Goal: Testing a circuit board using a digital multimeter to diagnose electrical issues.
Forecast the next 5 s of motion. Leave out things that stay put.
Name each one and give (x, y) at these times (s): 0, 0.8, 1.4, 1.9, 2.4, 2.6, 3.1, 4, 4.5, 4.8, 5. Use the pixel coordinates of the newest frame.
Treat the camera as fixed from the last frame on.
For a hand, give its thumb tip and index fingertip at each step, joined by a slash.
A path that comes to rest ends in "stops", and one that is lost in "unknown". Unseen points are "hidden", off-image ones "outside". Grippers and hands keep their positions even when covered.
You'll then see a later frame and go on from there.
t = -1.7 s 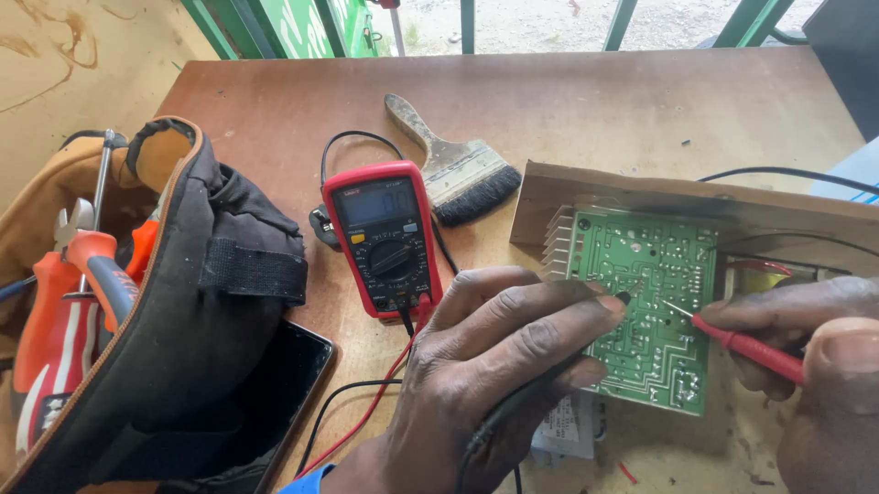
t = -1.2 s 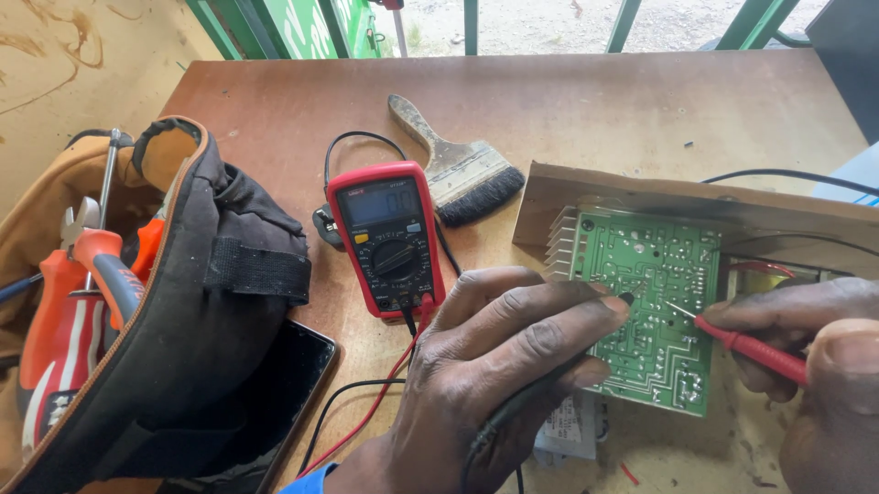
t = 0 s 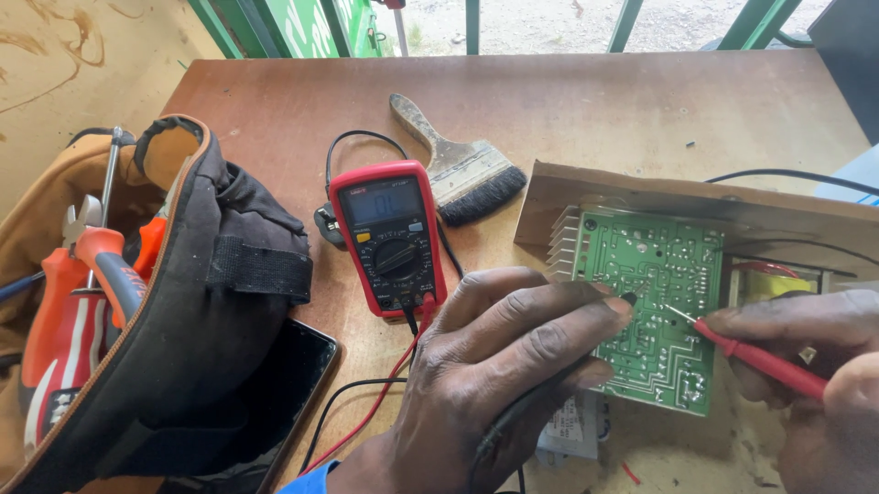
black multimeter probe: (544, 388) (545, 386) (545, 385) (544, 384) (544, 385) (544, 385) (545, 384) (543, 382) (541, 382) (545, 387) (542, 420)
left hand: (600, 365)/(618, 313) (601, 365)/(619, 312) (602, 362)/(619, 310) (601, 360)/(620, 312) (599, 365)/(621, 312) (602, 362)/(621, 315) (599, 362)/(622, 314) (595, 359)/(621, 310) (595, 358)/(620, 311) (601, 365)/(618, 309) (605, 397)/(606, 331)
right hand: (871, 370)/(722, 325) (858, 340)/(722, 316) (852, 333)/(723, 315) (848, 321)/(723, 313) (851, 328)/(722, 315) (849, 329)/(722, 315) (842, 330)/(724, 314) (838, 331)/(720, 315) (843, 327)/(721, 317) (847, 347)/(718, 315) (818, 346)/(715, 329)

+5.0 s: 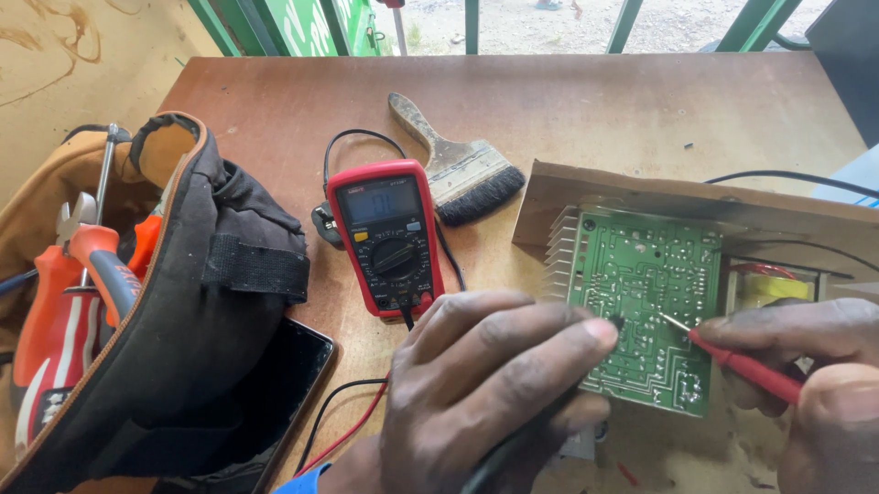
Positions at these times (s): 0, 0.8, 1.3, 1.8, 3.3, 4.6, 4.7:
red multimeter probe: (764, 377) (760, 388) (760, 387) (760, 386) (781, 387) (775, 377) (775, 377)
black multimeter probe: (538, 423) (546, 455) (547, 448) (547, 446) (525, 418) (519, 416) (521, 425)
left hand: (602, 400)/(603, 333) (602, 428)/(599, 379) (601, 420)/(601, 373) (606, 412)/(599, 378) (581, 411)/(591, 363) (595, 395)/(584, 363) (594, 408)/(586, 375)
right hand: (815, 348)/(713, 331) (798, 354)/(702, 360) (799, 352)/(704, 358) (797, 335)/(696, 354) (726, 374)/(691, 357) (750, 373)/(696, 339) (744, 370)/(690, 337)

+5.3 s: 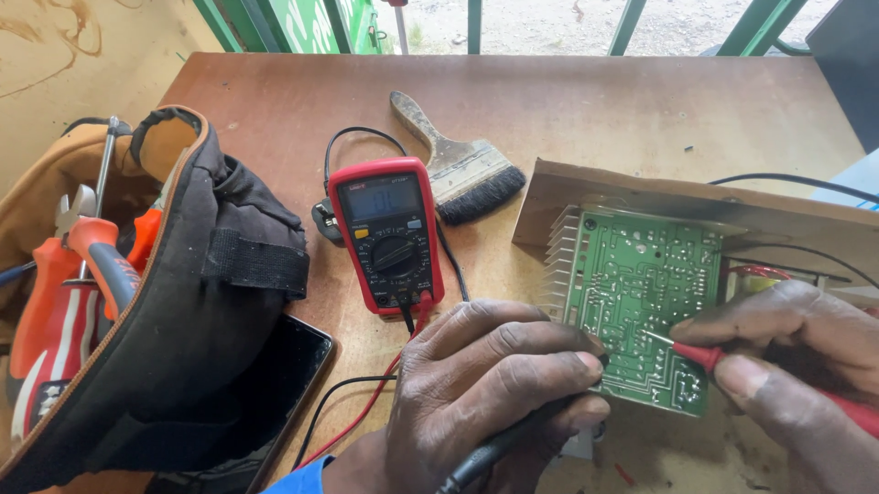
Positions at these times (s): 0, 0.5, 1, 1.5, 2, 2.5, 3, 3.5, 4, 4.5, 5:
red multimeter probe: (771, 379) (772, 381) (774, 381) (772, 380) (770, 403) (769, 399) (766, 394) (766, 394) (765, 394) (765, 394) (771, 385)
black multimeter probe: (532, 421) (529, 418) (529, 419) (532, 419) (524, 415) (526, 410) (523, 409) (521, 409) (517, 409) (519, 407) (527, 431)
left hand: (602, 400)/(595, 373) (598, 388)/(592, 373) (600, 397)/(593, 371) (607, 393)/(592, 368) (605, 403)/(594, 353) (599, 385)/(597, 354) (593, 393)/(598, 354) (587, 388)/(600, 353) (589, 387)/(597, 353) (589, 387)/(597, 353) (604, 406)/(602, 376)
right hand: (730, 363)/(681, 336) (725, 368)/(678, 340) (724, 363)/(673, 340) (722, 366)/(675, 341) (688, 389)/(680, 360) (697, 389)/(678, 369) (697, 383)/(679, 364) (693, 377)/(681, 358) (686, 378)/(679, 358) (691, 377)/(682, 358) (708, 360)/(690, 347)

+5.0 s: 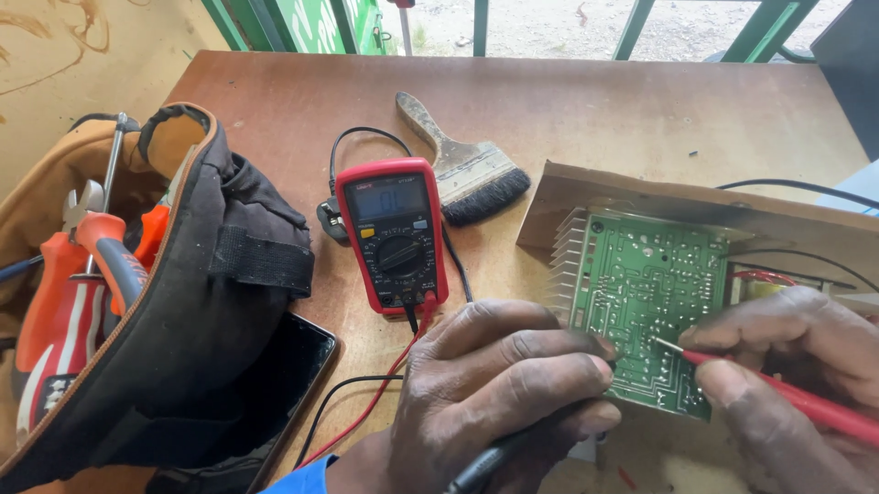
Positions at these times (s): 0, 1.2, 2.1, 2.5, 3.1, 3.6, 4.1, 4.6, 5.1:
red multimeter probe: (775, 390) (771, 388) (769, 388) (770, 389) (771, 397) (771, 399) (771, 401) (771, 401) (780, 414)
black multimeter probe: (534, 432) (536, 439) (540, 438) (529, 427) (532, 408) (532, 409) (528, 407) (528, 408) (537, 405)
left hand: (612, 408)/(609, 379) (611, 399)/(606, 372) (612, 398)/(608, 372) (611, 402)/(604, 362) (608, 388)/(605, 350) (603, 386)/(607, 353) (602, 386)/(606, 353) (596, 384)/(603, 356) (607, 392)/(608, 364)
right hand: (711, 364)/(694, 351) (697, 365)/(681, 347) (699, 366)/(680, 346) (695, 367)/(679, 347) (710, 385)/(684, 364) (697, 383)/(679, 361) (697, 381)/(680, 359) (694, 375)/(685, 358) (688, 367)/(676, 358)

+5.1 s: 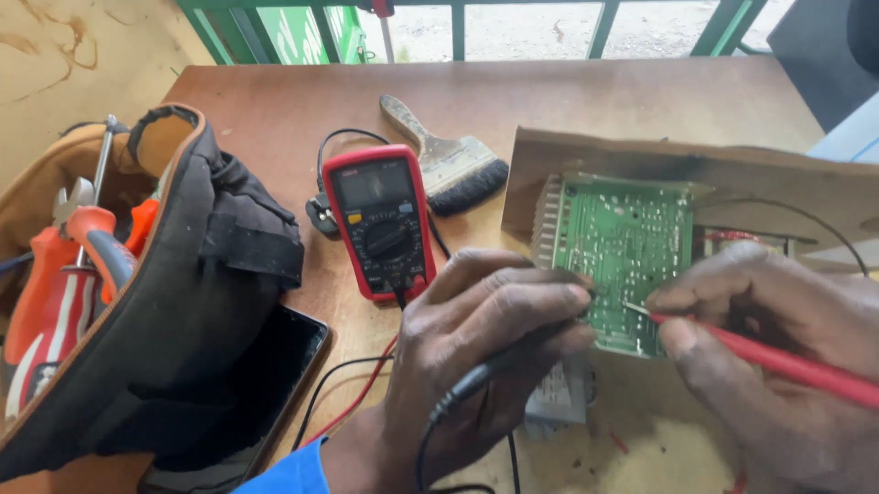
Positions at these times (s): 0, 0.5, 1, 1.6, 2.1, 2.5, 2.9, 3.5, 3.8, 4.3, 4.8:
red multimeter probe: (753, 351) (758, 321) (753, 326) (752, 325) (752, 333) (752, 341) (744, 340) (745, 333) (750, 338) (744, 337) (741, 332)
black multimeter probe: (519, 349) (517, 354) (517, 357) (517, 360) (504, 335) (516, 346) (514, 344) stops
left hand: (584, 329)/(584, 304) (581, 342)/(578, 319) (585, 342)/(583, 324) (586, 340)/(580, 327) (564, 323)/(567, 300) (578, 334)/(579, 305) (576, 334)/(577, 314) (580, 336)/(578, 307) (579, 333)/(582, 307) (579, 330)/(577, 310) (572, 326)/(574, 313)
right hand: (665, 317)/(654, 311) (687, 294)/(673, 284) (679, 299)/(664, 286) (673, 298)/(659, 282) (679, 312)/(658, 302) (673, 313)/(656, 307) (663, 317)/(654, 305) (664, 297)/(649, 292) (660, 305)/(647, 299) (666, 313)/(654, 309) (667, 309)/(658, 305)

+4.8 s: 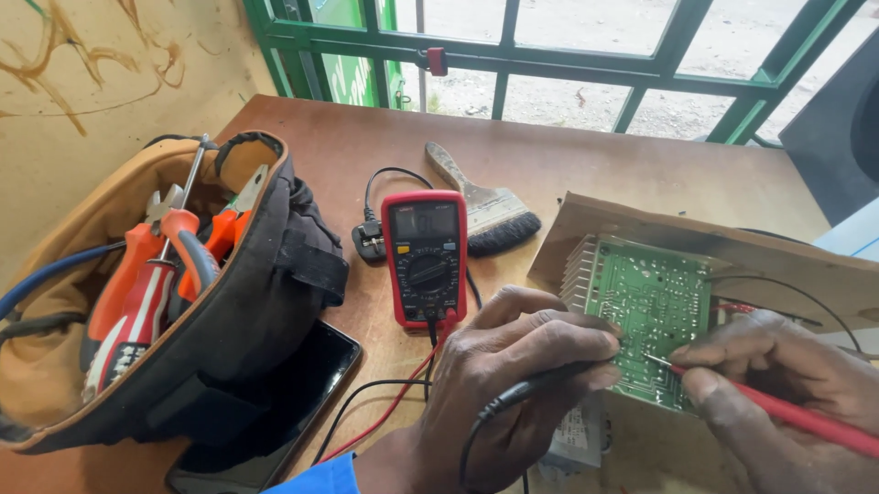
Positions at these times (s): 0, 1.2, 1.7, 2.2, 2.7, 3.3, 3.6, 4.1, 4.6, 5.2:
red multimeter probe: (753, 398) (760, 401) (762, 406) (755, 407) (757, 400) (761, 392) (775, 406) (767, 408) (760, 398) (757, 403)
black multimeter probe: (551, 376) (559, 395) (553, 380) (552, 379) (551, 378) (555, 375) (544, 378) (553, 383) stops
left hand: (609, 368)/(610, 356) (632, 392)/(620, 365) (618, 373)/(612, 350) (622, 374)/(618, 353) (618, 374)/(616, 352) (616, 370)/(619, 349) (611, 371)/(616, 347) (619, 375)/(622, 354) stops

